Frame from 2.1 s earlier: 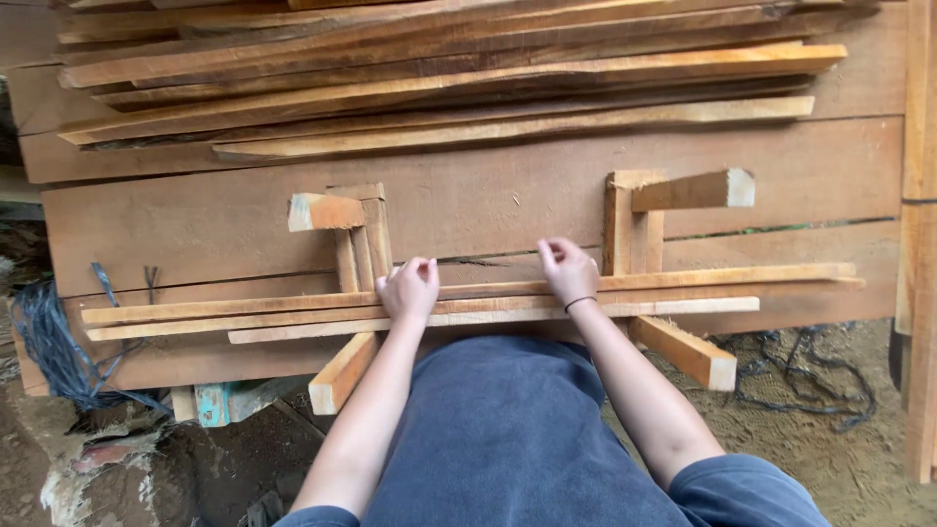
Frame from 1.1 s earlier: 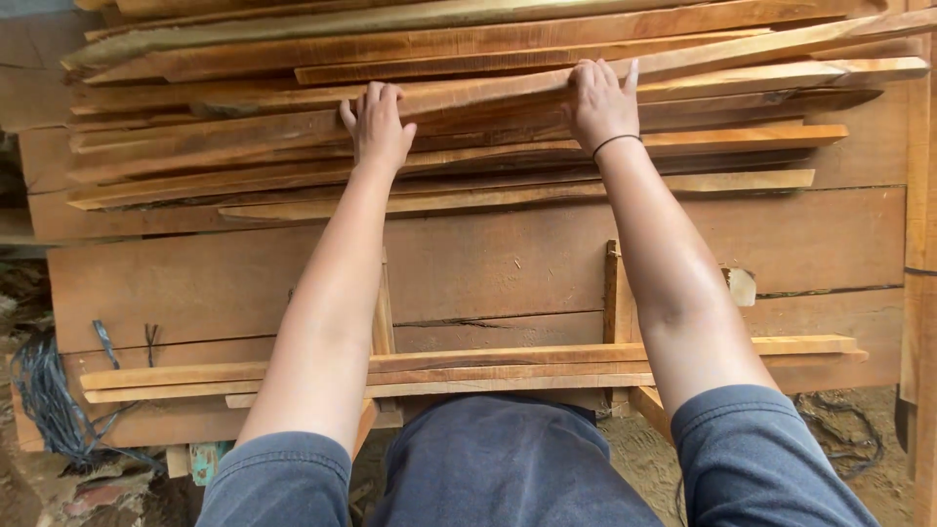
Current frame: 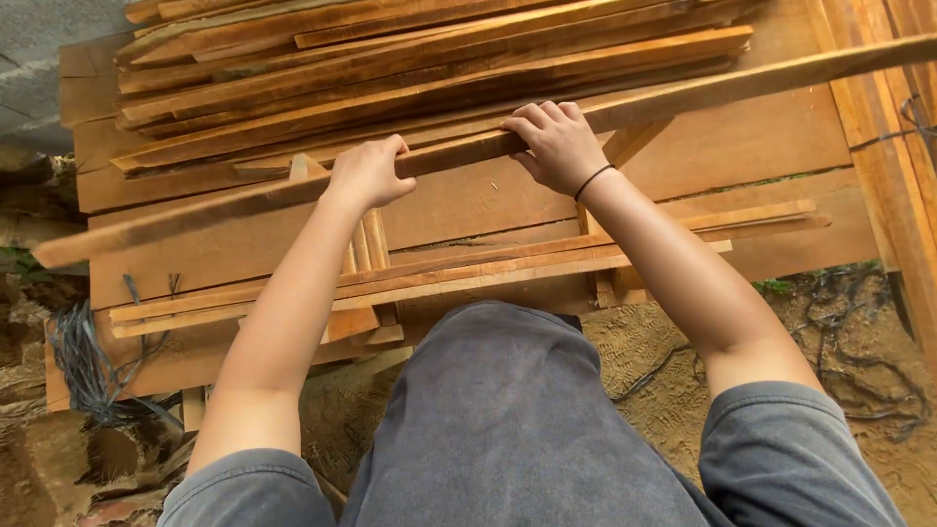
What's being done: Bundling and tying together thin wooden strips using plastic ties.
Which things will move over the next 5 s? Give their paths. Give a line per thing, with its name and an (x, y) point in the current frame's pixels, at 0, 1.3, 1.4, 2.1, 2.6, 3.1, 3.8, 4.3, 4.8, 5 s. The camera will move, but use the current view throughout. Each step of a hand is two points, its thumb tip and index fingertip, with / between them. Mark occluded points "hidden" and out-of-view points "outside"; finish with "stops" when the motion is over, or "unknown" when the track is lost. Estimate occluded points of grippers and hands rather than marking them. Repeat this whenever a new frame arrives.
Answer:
long brown wooden strip: (490, 143) (476, 240) (474, 238) (476, 247) (471, 252) (473, 257) (476, 265) stops
left hand: (407, 183)/(398, 155) (426, 257)/(425, 247) (426, 256)/(423, 246) (440, 265)/(426, 245) (438, 260)/(425, 246) (439, 262)/(426, 252) (436, 265)/(422, 269) (442, 278)/(422, 264) (455, 312)/(425, 266) (434, 322)/(422, 261)
right hand: (517, 152)/(508, 119) (507, 242)/(521, 231) (508, 241)/(520, 227) (500, 254)/(517, 235) (497, 245)/(517, 241) (502, 242)/(516, 234) (504, 256)/(518, 251) (505, 267)/(518, 255) (503, 303)/(516, 253) (505, 313)/(513, 251)

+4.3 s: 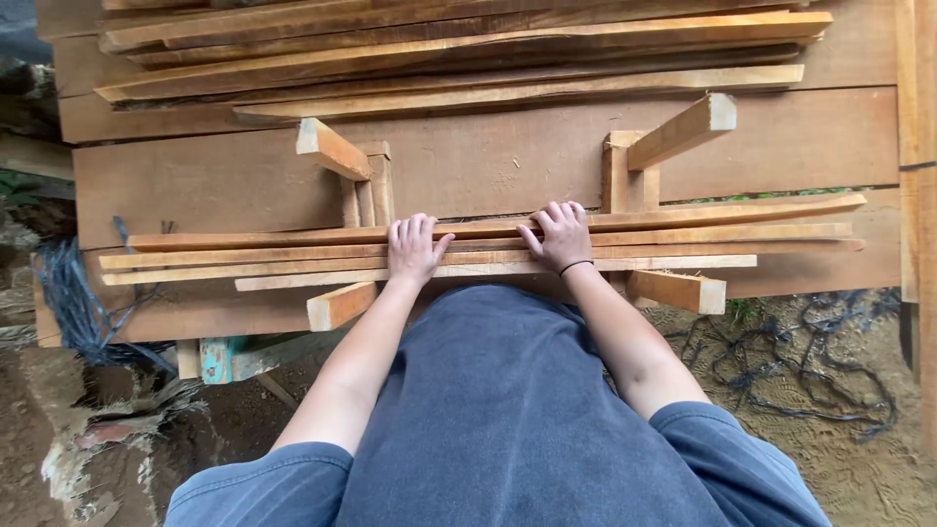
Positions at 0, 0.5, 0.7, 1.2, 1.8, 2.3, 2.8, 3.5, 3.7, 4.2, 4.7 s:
long orange wooden strip with dark knot: hidden hidden hidden hidden hidden hidden hidden outside outside (472, 6) (510, 33)
left hand: (452, 235)/(432, 219) (464, 271)/(436, 221) (440, 280)/(433, 217) (439, 282)/(435, 226) (444, 283)/(417, 224) (435, 272)/(428, 219) (436, 274)/(427, 218) (449, 209)/(437, 216) (448, 140)/(441, 138) (426, 31)/outside (406, 48)/(403, 18)
right hand: (519, 229)/(534, 217) (514, 266)/(532, 215) (515, 276)/(528, 213) (526, 281)/(533, 218) (520, 277)/(521, 220) (529, 270)/(533, 211) (534, 270)/(537, 211) (522, 188)/(532, 182) (533, 116)/(548, 101) (538, 14)/outside (583, 42)/(587, 15)

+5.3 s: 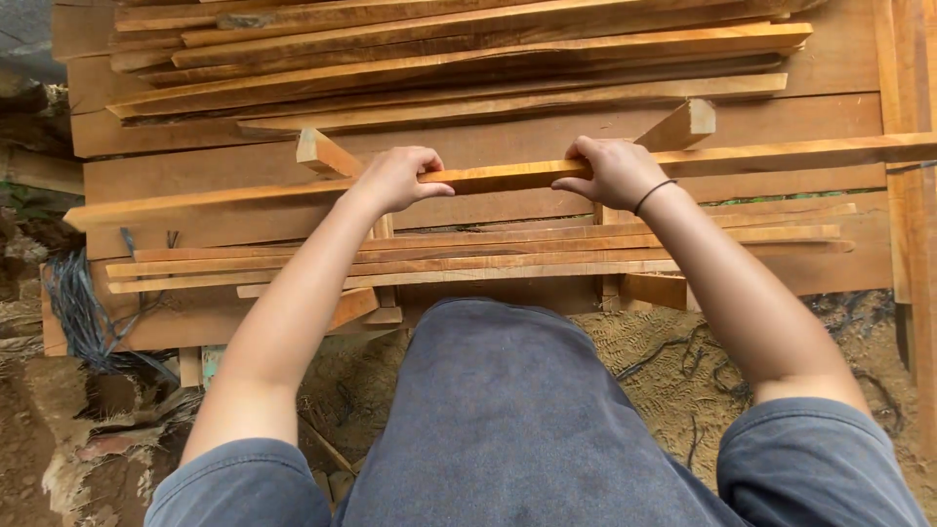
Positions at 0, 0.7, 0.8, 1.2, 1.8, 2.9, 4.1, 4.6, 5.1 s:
long orange wooden strip with dark knot: (505, 176) (491, 193) (491, 198) (492, 195) (490, 206) (495, 225) (497, 266) (496, 258) (496, 258)
left hand: (446, 196)/(435, 178) (453, 203)/(445, 190) (446, 210)/(444, 197) (454, 195)/(442, 197) (452, 217)/(436, 205) (440, 242)/(432, 221) (446, 279)/(436, 264) (431, 223)/(417, 231) (428, 215)/(415, 227)
right hand: (563, 186)/(575, 159) (539, 202)/(538, 187) (539, 207)/(539, 193) (521, 194)/(537, 188) (519, 216)/(542, 195) (530, 235)/(543, 215) (537, 276)/(537, 259) (524, 223)/(539, 220) (531, 226)/(540, 222)

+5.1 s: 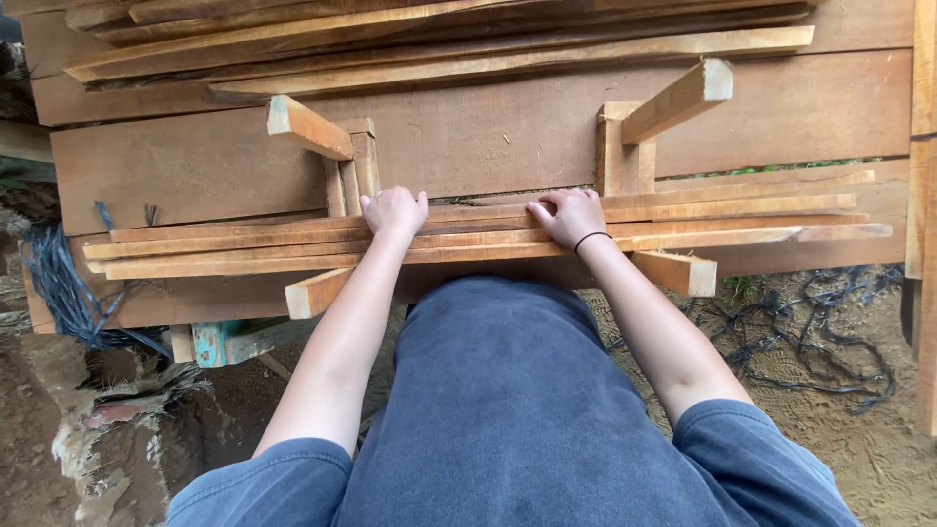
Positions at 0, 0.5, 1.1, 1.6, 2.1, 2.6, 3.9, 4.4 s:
shorter wooden strip with pointed end: outside outside (464, 14) (484, 35) (489, 113) (460, 129) (476, 165) (476, 172)
left hand: (422, 195)/(409, 208) (434, 63)/(432, 66) (427, 22)/outside (425, 46)/(421, 13) (445, 141)/(441, 103) (436, 154)/(433, 126) (447, 180)/(446, 164) (448, 183)/(443, 165)
right hand: (531, 208)/(540, 203) (516, 59)/(538, 31) (510, 10)/outside (534, 36)/(558, 5) (562, 130)/(590, 93) (553, 149)/(569, 115) (541, 171)/(547, 158) (542, 176)/(552, 160)

